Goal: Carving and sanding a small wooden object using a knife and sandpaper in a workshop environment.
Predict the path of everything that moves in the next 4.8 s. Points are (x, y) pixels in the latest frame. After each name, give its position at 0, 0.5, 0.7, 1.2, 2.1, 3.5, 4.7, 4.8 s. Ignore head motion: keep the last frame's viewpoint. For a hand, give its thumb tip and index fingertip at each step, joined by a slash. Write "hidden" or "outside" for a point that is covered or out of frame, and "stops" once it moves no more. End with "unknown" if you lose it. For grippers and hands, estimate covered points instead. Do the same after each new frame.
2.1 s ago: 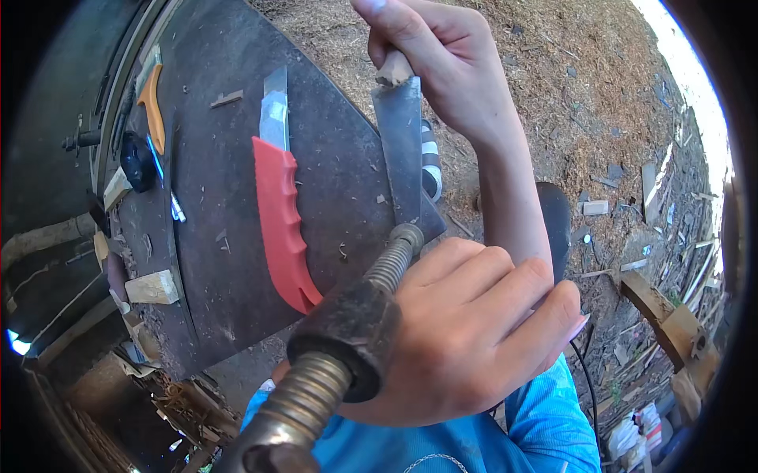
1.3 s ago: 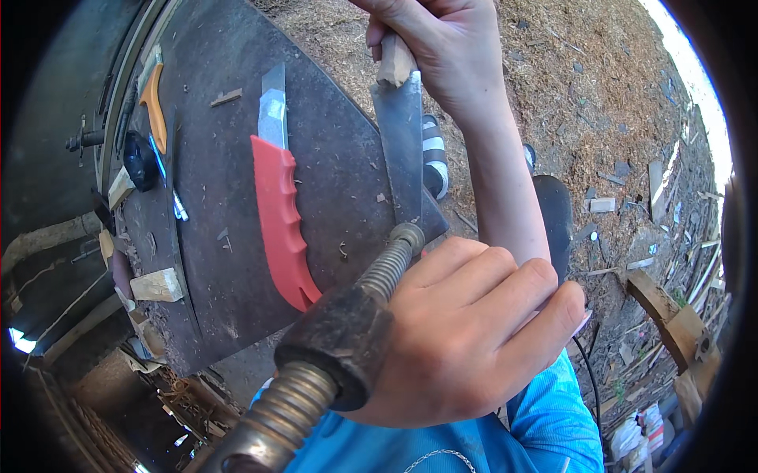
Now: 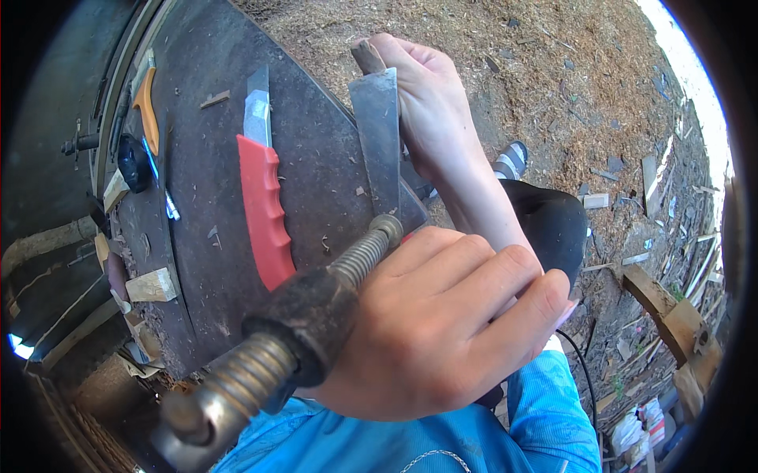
small carved wooden piece: (370, 58) (374, 64) (373, 63) (369, 63) (367, 65) (376, 67) (384, 65) (384, 63)
left hand: (545, 303)/(556, 285) (542, 302)/(549, 284) (546, 307)/(552, 287) (549, 308)/(555, 288) (548, 309)/(550, 295) stops
right hand: (361, 39)/(355, 75) outside/(392, 41) outside/(406, 40) (362, 51)/(359, 89) outside/(339, 41) outside/(360, 37) (361, 29)/(370, 69) (367, 34)/(356, 61)

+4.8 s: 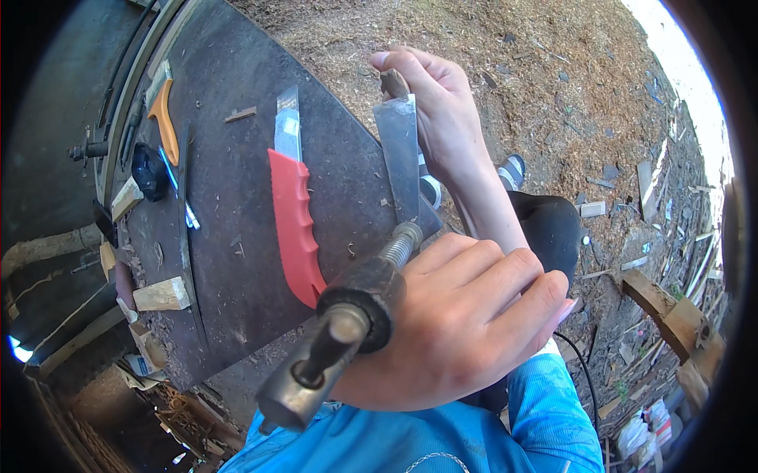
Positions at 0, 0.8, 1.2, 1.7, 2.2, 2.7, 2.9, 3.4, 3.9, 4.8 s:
small carved wooden piece: (396, 84) (400, 76) (395, 81) (394, 84) (394, 88) (381, 99) (413, 85) (388, 85) (403, 84) (405, 88)
left hand: (547, 304)/(550, 292) (551, 302)/(555, 289) (552, 310)/(551, 286) (553, 307)/(550, 287) (550, 309)/(548, 287) (550, 301)/(549, 287) (552, 301)/(551, 290) (549, 305)/(550, 291) (560, 319)/(553, 290) (557, 302)/(557, 292)
right hand: (381, 57)/(370, 81) (395, 6)/(416, 65) (394, 9)/(415, 67) (393, 23)/(409, 74) (394, 42)/(404, 95) (398, 61)/(395, 112) (425, 32)/(421, 87) (400, 37)/(398, 88) (425, 104)/(401, 109) (436, 98)/(420, 117)

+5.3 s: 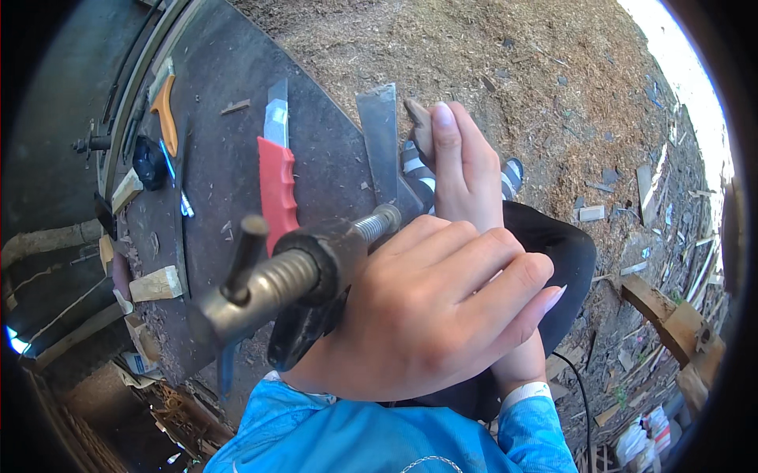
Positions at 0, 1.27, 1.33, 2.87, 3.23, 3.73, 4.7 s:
small carved wooden piece: (422, 128) (500, 149) (504, 155) (579, 160) (618, 196) hidden hidden
left hand: (537, 291)/(543, 274) (538, 279)/(531, 261) (539, 280)/(532, 261) (545, 375)/(514, 330) (516, 377)/(512, 337) (540, 344)/(531, 301) (529, 390)/(526, 348)
right hand: (444, 107)/(430, 136) (528, 148)/(484, 142) (541, 152)/(494, 138) (607, 189)/(581, 156) (621, 190)/(593, 168) (405, 75)/(401, 74) (334, 139)/(345, 123)

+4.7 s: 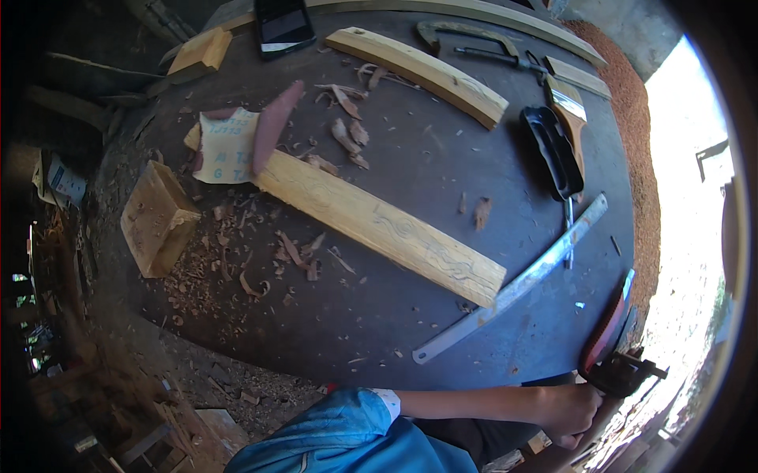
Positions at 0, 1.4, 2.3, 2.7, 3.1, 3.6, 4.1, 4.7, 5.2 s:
small carved wooden piece: hidden (621, 287) (602, 323) (620, 288) stops
left hand: (569, 445)/(568, 426) (585, 437)/(583, 426) (589, 438)/(584, 427) stops
right hand: (611, 298)/(600, 281) (622, 299)/(619, 286) (605, 328)/(600, 316) (617, 310)/(611, 290) (624, 298)/(616, 277) (626, 298)/(618, 276) (620, 303)/(612, 286) (615, 315)/(603, 301) (625, 300)/(624, 284)

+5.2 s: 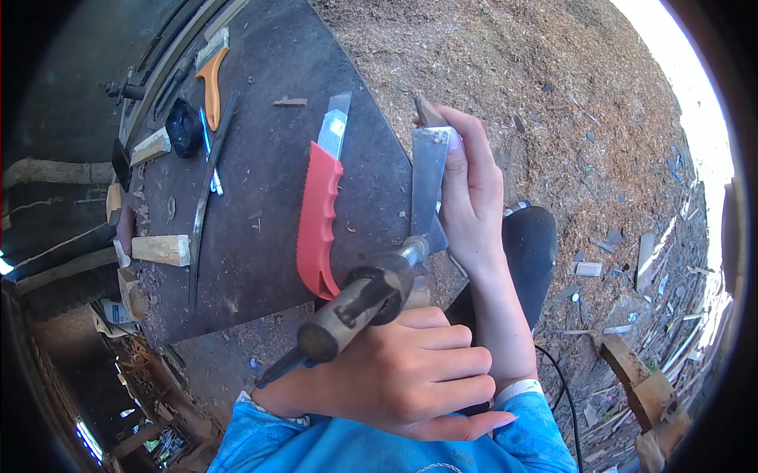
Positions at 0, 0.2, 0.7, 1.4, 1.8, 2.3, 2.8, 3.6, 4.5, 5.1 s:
small carved wooden piece: (430, 116) (430, 118) (453, 164) (427, 115) (426, 115) (433, 117) (438, 119) (434, 118) (447, 132) (454, 155)
right hand: (450, 133)/(436, 111) (449, 147)/(436, 127) (468, 173)/(451, 149) (449, 120)/(419, 114) (447, 131)/(420, 126) (467, 175)/(437, 170) (460, 108)/(425, 111) (453, 133)/(424, 147) (465, 152)/(437, 154) (463, 217)/(446, 208)

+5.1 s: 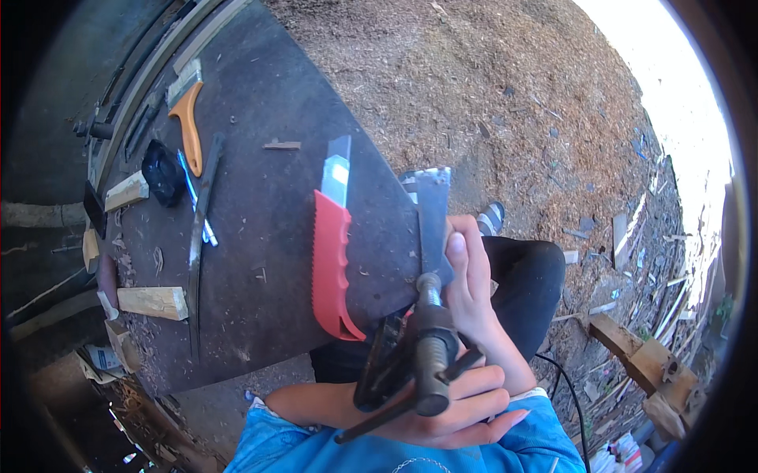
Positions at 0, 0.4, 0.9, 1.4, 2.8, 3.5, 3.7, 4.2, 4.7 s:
small carved wooden piece: (439, 184) (443, 196) (423, 154) (421, 158) (418, 158) (440, 178) (438, 156) (425, 152) (422, 151)
left hand: (513, 413)/(479, 410) (510, 401)/(476, 404) (513, 403)/(473, 408) (519, 405)/(485, 402) (511, 404)/(471, 410) (511, 395)/(470, 404) stops
right hand: (453, 241)/(434, 233) (457, 175)/(433, 188) (437, 137)/(395, 151) (438, 138)/(398, 152) (436, 139)/(400, 151) (479, 162)/(415, 171) (477, 115)/(424, 151) (436, 99)/(414, 137) (445, 127)/(418, 179)

